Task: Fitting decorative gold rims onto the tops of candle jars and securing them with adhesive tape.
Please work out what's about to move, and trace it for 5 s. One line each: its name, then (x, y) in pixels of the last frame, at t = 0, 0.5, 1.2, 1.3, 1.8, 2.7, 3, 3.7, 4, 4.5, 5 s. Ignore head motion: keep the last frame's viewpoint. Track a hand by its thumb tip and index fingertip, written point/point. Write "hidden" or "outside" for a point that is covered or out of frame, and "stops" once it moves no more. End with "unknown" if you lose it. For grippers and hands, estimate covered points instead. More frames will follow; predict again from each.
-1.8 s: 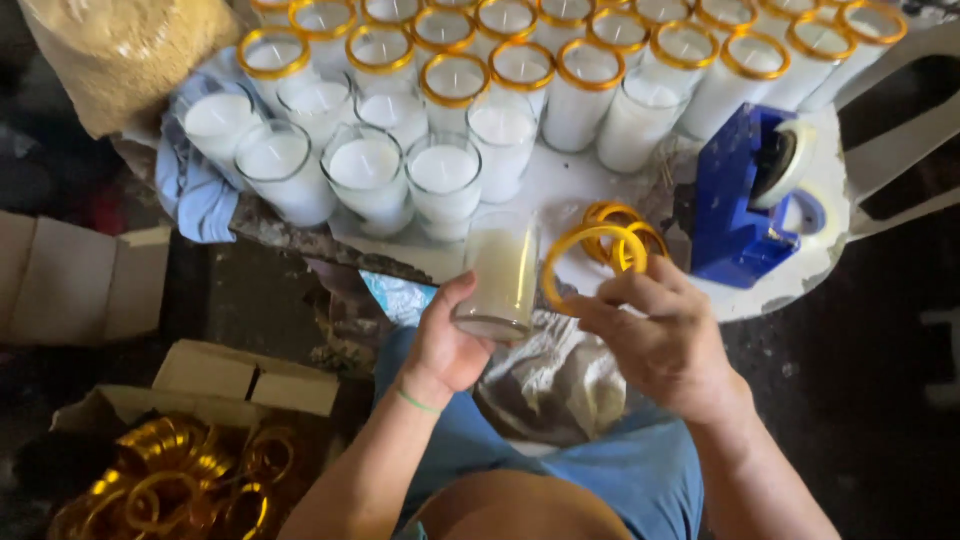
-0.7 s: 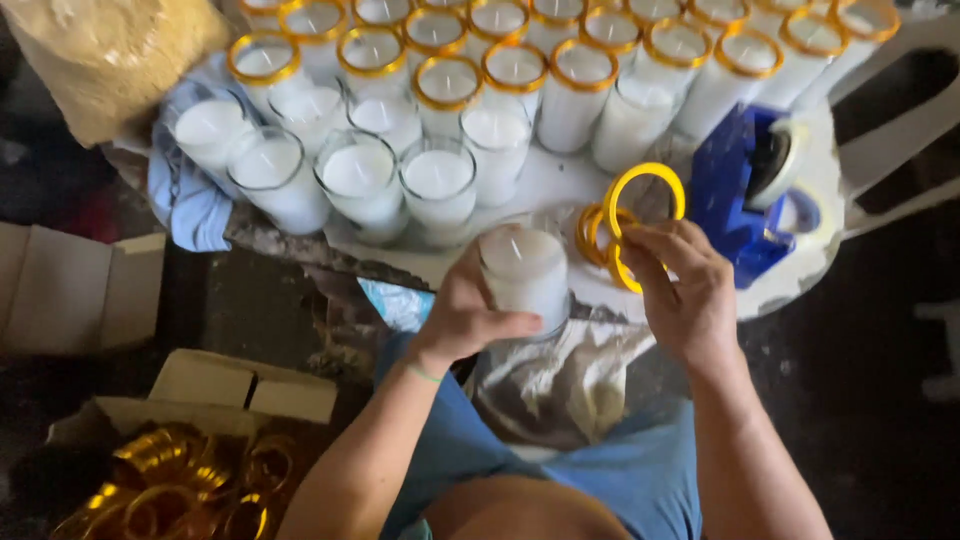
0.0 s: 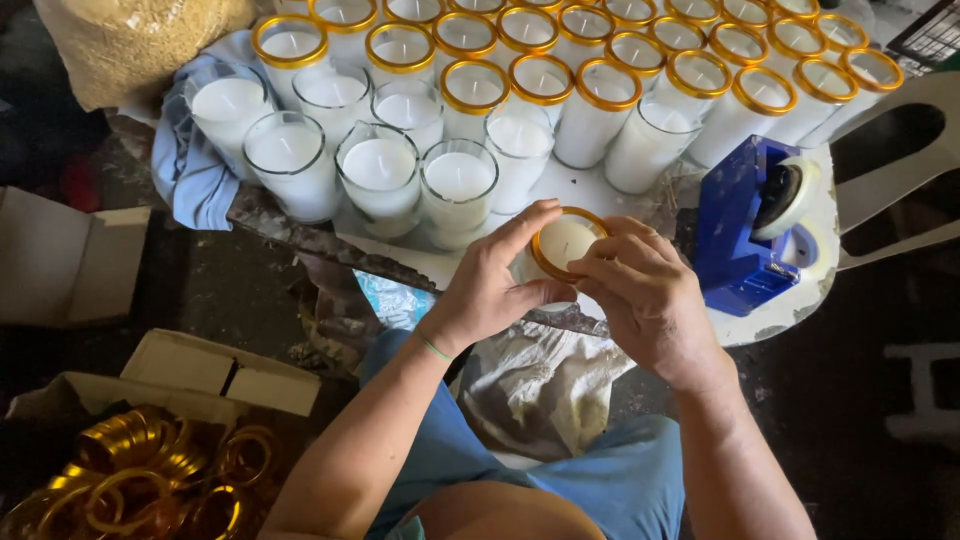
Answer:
white candle in glass jar: (558, 258) (570, 265) (573, 257) (576, 258) (578, 256) stops
gold rim: (571, 245) (583, 241) (584, 235) (589, 236) stops
left hand: (578, 300)/(562, 205) (566, 291)/(588, 205) (575, 277)/(573, 190) (578, 279)/(578, 190) (608, 324)/(579, 226) (772, 278)/(771, 297) (768, 283)/(768, 306) (530, 275)/(528, 266) (539, 235)/(546, 220) (624, 272)/(572, 192) (618, 280)/(585, 194)
right hand: (575, 276)/(575, 271) (600, 275)/(619, 225) (607, 265)/(627, 224) (608, 268)/(631, 226) (803, 252)/(827, 234) (666, 483)/(702, 496) (680, 468)/(707, 462) (729, 366)/(749, 352) (722, 339)/(744, 319) (700, 349)/(721, 331) (714, 269)/(734, 256)

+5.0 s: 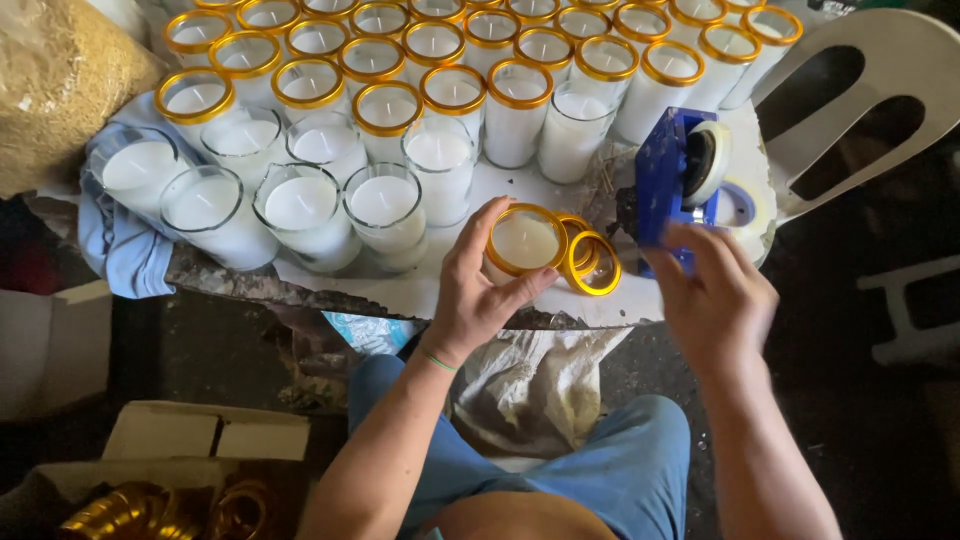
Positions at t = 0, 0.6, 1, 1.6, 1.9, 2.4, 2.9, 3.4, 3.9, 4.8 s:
gold rim: (526, 239) (512, 254) (516, 252) stops
left hand: (554, 276)/(508, 198) (550, 301)/(489, 206) (538, 313)/(515, 201) (550, 300)/(499, 210) (539, 307)/(507, 214) (542, 305)/(491, 205) (542, 299)/(501, 204) (541, 296)/(474, 180) (688, 383)/(687, 313) (637, 359)/(642, 319)
right hand: (649, 247)/(664, 232) (572, 319)/(582, 298) (574, 252)/(571, 239) (565, 314)/(565, 304) (566, 257)/(582, 240) (562, 244)/(553, 219) (554, 244)/(549, 219) (711, 210)/(729, 184) (777, 243)/(802, 222) (739, 160)/(719, 160)

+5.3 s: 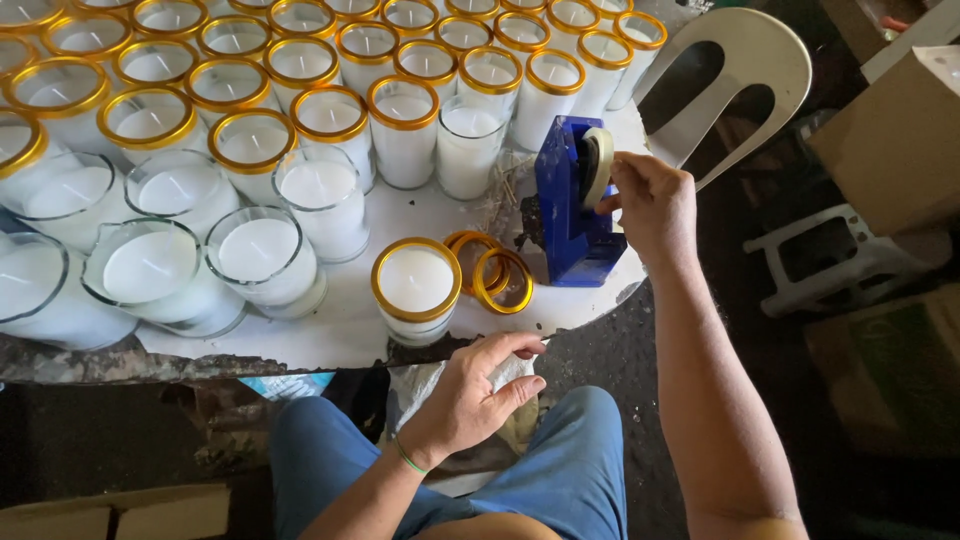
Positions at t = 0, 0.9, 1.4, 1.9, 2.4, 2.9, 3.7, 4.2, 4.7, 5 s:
left hand: (540, 383)/(541, 349) (570, 204)/(574, 155) (576, 196)/(586, 147) (606, 201)/(595, 132) (604, 204)/(587, 135) (596, 202)/(584, 138) (590, 204)/(586, 141) (590, 205)/(584, 151) (584, 201)/(581, 162) (592, 207)/(583, 175)
right hand: (619, 165)/(607, 160) (627, 167)/(621, 145) (642, 209)/(647, 184) (644, 213)/(648, 193) (601, 163)/(608, 133) (626, 137)/(618, 139) (600, 150)/(595, 139) (619, 184)/(616, 164) (606, 193)/(607, 179) (605, 204)/(606, 191)

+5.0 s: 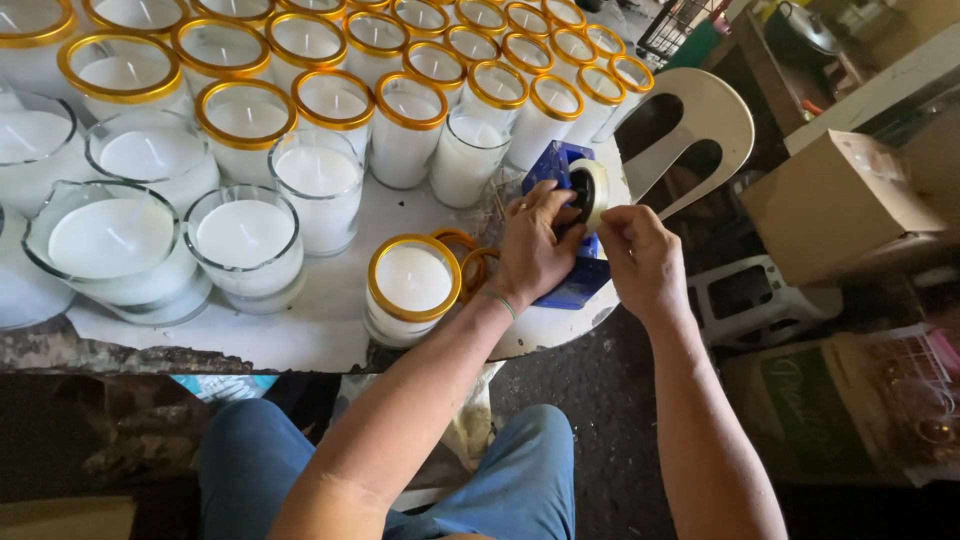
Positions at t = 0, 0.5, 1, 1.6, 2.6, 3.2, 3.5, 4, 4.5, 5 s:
left hand: (583, 228)/(578, 197) (602, 276)/(604, 239) (611, 345)/(614, 334) (608, 443)/(621, 399) (525, 436)/(527, 376) (405, 364)/(424, 361) (358, 349)/(374, 359) (351, 350)/(366, 361) (359, 311)/(371, 309) (373, 291)/(357, 242)
right hand: (602, 227)/(604, 214) (621, 288)/(620, 289) (649, 341)/(651, 330) (609, 286)/(618, 266) (574, 343)/(591, 286) (463, 366)/(453, 337) (472, 362)/(466, 345) (452, 370)/(435, 356) (489, 364)/(489, 359) (489, 371)/(489, 363)

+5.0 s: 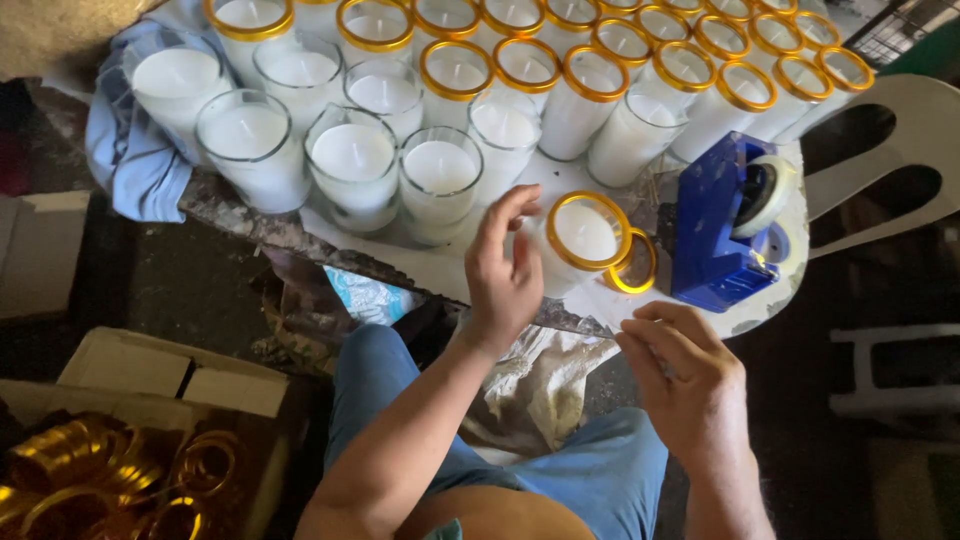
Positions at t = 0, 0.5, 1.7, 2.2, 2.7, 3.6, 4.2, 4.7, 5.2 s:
white candle in glass jar: (576, 247) (577, 248) (570, 251) (567, 267) (568, 266) outside (837, 148) stops
gold rim: (588, 231) (585, 236) (578, 238) (578, 254) (579, 255) outside (866, 126) stops
white candle in glass jar: (502, 141) (502, 141) (502, 141) (502, 141) (502, 141) (502, 141) (502, 141) (502, 141) (580, 235)
gold rim: (631, 261) (631, 261) (631, 261) (631, 261) (631, 261) (631, 261) (631, 261) (631, 258) (663, 247)
left hand: (531, 240)/(532, 192) (606, 291)/(561, 189) (592, 287)/(546, 195) (560, 320)/(565, 195) (599, 314)/(565, 207) (566, 305)/(558, 243) (561, 298)/(556, 254) (545, 194)/(517, 141) (600, 279)/(581, 276)
right hand: (624, 337)/(626, 330) (662, 331)/(667, 347) (613, 325)/(618, 329) (598, 281)/(621, 219) (599, 283)/(613, 245) (906, 208)/outside (832, 157)/(901, 137) (604, 290)/(621, 270) (638, 278)/(651, 278)

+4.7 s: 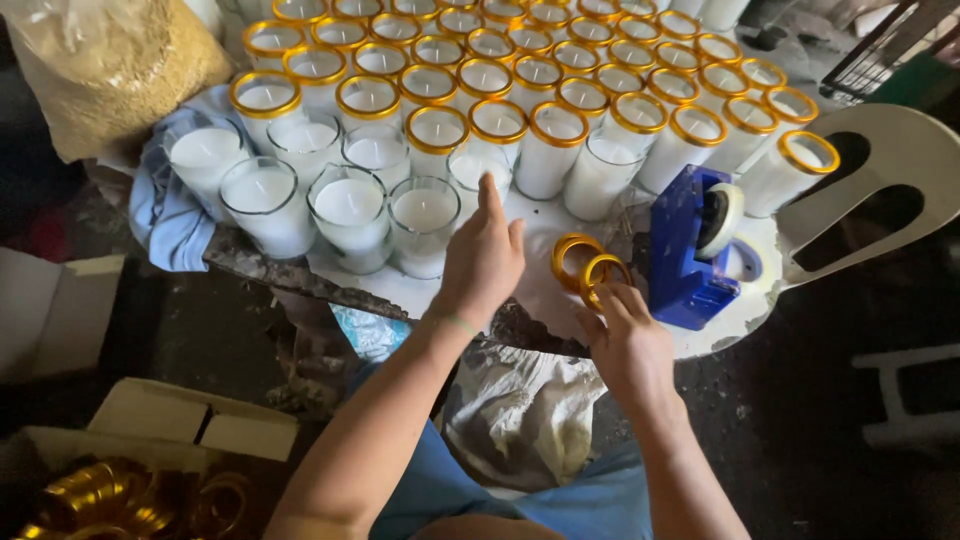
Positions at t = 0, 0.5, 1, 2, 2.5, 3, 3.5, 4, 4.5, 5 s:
white candle in glass jar: (480, 174) (550, 259) (546, 275) (543, 269) (553, 269) (559, 281) stops
gold rim: (606, 280) (635, 269) (646, 243) (557, 260) (564, 262) (564, 268) (551, 262) stops
left hand: (517, 224)/(490, 181) (568, 296)/(553, 295) (538, 313)/(511, 227) (565, 305)/(542, 225) (576, 305)/(544, 227) (564, 333)/(529, 212) (544, 310)/(534, 223) (537, 314)/(507, 205) (709, 381)/(715, 346) (707, 369)/(723, 347)
right hand: (580, 310)/(594, 291) (613, 298)/(625, 297) (620, 274)/(633, 270) (566, 292)/(560, 285) (585, 297)/(598, 254) (557, 328)/(598, 261) (587, 276)/(590, 242) (663, 284)/(683, 250) (755, 289)/(811, 254) (744, 387)/(749, 372)

